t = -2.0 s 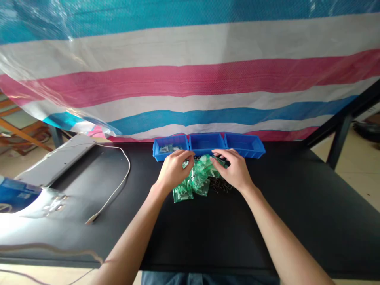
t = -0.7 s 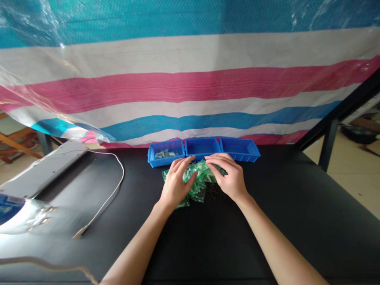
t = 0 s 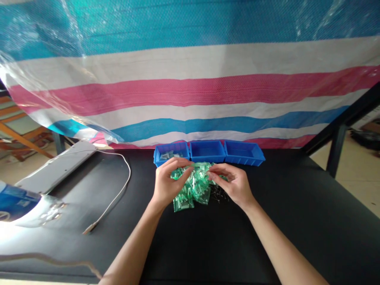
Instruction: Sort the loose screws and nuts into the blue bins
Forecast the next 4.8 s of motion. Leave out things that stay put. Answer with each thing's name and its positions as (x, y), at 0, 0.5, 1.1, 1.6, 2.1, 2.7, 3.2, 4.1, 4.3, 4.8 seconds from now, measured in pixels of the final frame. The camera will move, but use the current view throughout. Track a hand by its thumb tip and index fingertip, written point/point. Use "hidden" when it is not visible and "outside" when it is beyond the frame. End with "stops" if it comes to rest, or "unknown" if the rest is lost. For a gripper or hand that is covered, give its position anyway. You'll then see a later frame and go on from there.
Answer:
small green plastic bag of screws: (194, 167) (174, 156) (174, 158) (176, 156) hidden hidden hidden hidden hidden hidden
left hand: (192, 167)/(193, 166) (171, 160)/(174, 154) (172, 162)/(177, 157) (168, 157)/(174, 148) (176, 160)/(180, 156) (190, 168)/(195, 167) (192, 170)/(199, 167) (202, 178)/(204, 161) (202, 175)/(204, 171) (202, 175)/(198, 169)
right hand: (208, 174)/(209, 171) (216, 171)/(212, 168) (209, 179)/(201, 169) (210, 180)/(201, 170) (209, 177)/(202, 173) (212, 176)/(201, 172) (213, 175)/(205, 174) (219, 167)/(215, 168) (212, 173)/(210, 173) (206, 177)/(205, 168)

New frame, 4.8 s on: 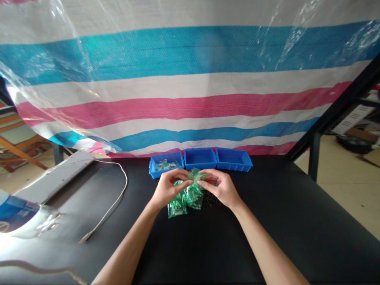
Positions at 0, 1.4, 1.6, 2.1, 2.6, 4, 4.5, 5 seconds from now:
small green plastic bag of screws: (195, 177) (169, 165) (168, 165) (168, 165) hidden hidden hidden hidden
small green plastic bag of screws: hidden (199, 179) (201, 176) (198, 179) (172, 163) (170, 165) stops
left hand: (194, 181)/(191, 176) (180, 171)/(183, 168) (191, 179)/(192, 168) (197, 183)/(193, 177) (172, 167)/(175, 165) (184, 175)/(187, 176) (192, 180)/(195, 170) (200, 183)/(196, 179)
right hand: (197, 183)/(197, 175) (205, 180)/(197, 179) (207, 176)/(204, 171) (199, 186)/(203, 182) (206, 177)/(205, 171) (206, 181)/(205, 175) (207, 175)/(206, 175) (201, 183)/(202, 174)

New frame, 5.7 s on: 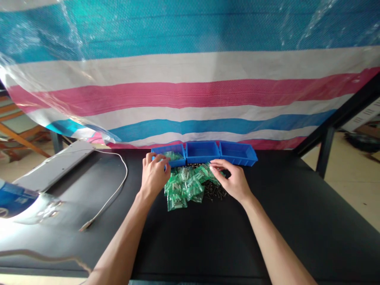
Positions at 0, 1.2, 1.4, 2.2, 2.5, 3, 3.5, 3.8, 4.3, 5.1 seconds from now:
small green plastic bag of screws: (202, 173) (202, 173) (201, 173) (203, 171) (203, 171) (171, 155) stops
small green plastic bag of screws: hidden hidden hidden hidden hidden (192, 185) (192, 185) (192, 185) (191, 187) (205, 176)
left hand: (167, 162)/(171, 159) (192, 176)/(198, 174) (192, 178)/(197, 174) (202, 175)/(199, 169) (203, 177)/(199, 174) (171, 159)/(173, 159) (194, 180)/(197, 169) (196, 179)/(198, 173) (192, 191)/(197, 178) (204, 181)/(202, 172)
right hand: (212, 168)/(210, 164) (207, 179)/(201, 168) (207, 179)/(199, 171) (205, 172)/(206, 167) (204, 176)/(205, 175) (216, 162)/(213, 161) (217, 162)/(212, 162) (217, 162)/(213, 162) (219, 161)/(215, 161) (205, 177)/(207, 178)

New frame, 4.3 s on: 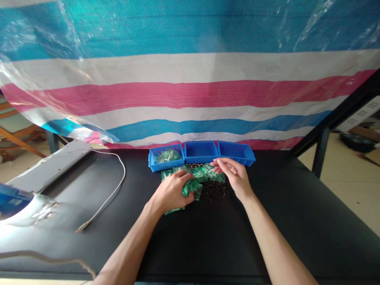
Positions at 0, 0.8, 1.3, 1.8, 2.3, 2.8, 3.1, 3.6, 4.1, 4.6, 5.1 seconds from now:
small green plastic bag of screws: (190, 187) (203, 177) (170, 155) (168, 156) (168, 156) (168, 156) (168, 156) (168, 156) hidden hidden hidden
small green plastic bag of screws: (216, 175) (216, 175) (216, 175) (216, 175) (217, 173) (222, 166) (216, 165) (200, 173) (169, 155) stops
left hand: (190, 191)/(195, 178) (203, 181)/(200, 173) (165, 160)/(171, 159) (181, 170)/(189, 168) (192, 179)/(198, 175) (193, 179)/(199, 176) (196, 175)/(199, 167) (198, 176)/(197, 172) (162, 159)/(170, 156) (177, 167)/(182, 165) (194, 173)/(197, 163)
right hand: (218, 161)/(213, 161) (203, 178)/(206, 178) (214, 169)/(211, 166) (222, 161)/(220, 161) (214, 176)/(212, 165) (218, 167)/(221, 157) (215, 169)/(223, 161) (202, 180)/(202, 173) (212, 168)/(211, 163) (208, 175)/(208, 165) (209, 169)/(211, 165)

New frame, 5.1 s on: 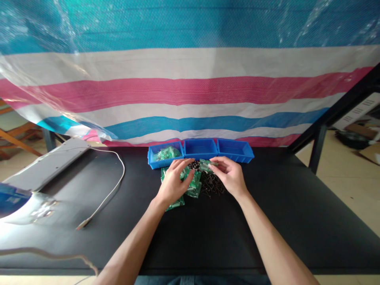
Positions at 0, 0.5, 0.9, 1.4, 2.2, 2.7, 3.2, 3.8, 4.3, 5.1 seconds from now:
small green plastic bag of screws: (205, 165) (194, 162) (169, 153) (168, 152) (168, 152) (168, 152) hidden hidden hidden hidden
small green plastic bag of screws: (197, 173) (197, 173) (197, 173) (197, 173) (193, 171) (197, 170) (169, 153) stops
small green plastic bag of screws: hidden hidden hidden hidden hidden hidden (172, 187) (172, 187) (176, 182) (186, 174)
left hand: (194, 170)/(196, 160) (189, 164)/(190, 163) (165, 160)/(171, 156) (183, 169)/(188, 164) (190, 168)/(192, 163) (198, 176)/(196, 168) (162, 158)/(168, 158) (180, 171)/(183, 164) (182, 188)/(187, 168) (186, 162)/(180, 159)
right hand: (209, 165)/(210, 162) (206, 167)/(207, 163) (200, 170)/(199, 169) (199, 169)/(197, 170) (199, 173)/(199, 161) (196, 177)/(197, 176) (204, 169)/(200, 166) (205, 168)/(202, 165) (205, 167)/(202, 164) (192, 184)/(193, 169)

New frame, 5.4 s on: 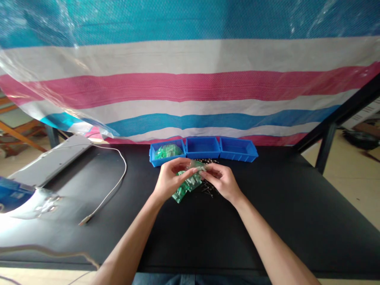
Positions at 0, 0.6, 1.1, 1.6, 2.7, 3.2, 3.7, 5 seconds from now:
small green plastic bag of screws: (195, 169) (176, 149) (170, 149) (169, 150) (169, 150) hidden hidden hidden
small green plastic bag of screws: hidden (184, 171) (184, 171) (185, 172) (199, 168) (172, 148) (169, 150) (169, 150)
left hand: (199, 171)/(195, 164) (177, 152)/(181, 150) (186, 160)/(186, 150) (189, 176)/(190, 165) (202, 173)/(198, 165) (177, 148)/(181, 150) (186, 162)/(189, 157) (178, 167)/(188, 156)
right hand: (199, 173)/(199, 172) (206, 169)/(205, 159) (211, 162)/(208, 156) (213, 160)/(210, 154) (201, 174)/(201, 173) (206, 166)/(203, 160) (207, 164)/(203, 160) (208, 163)/(204, 162)

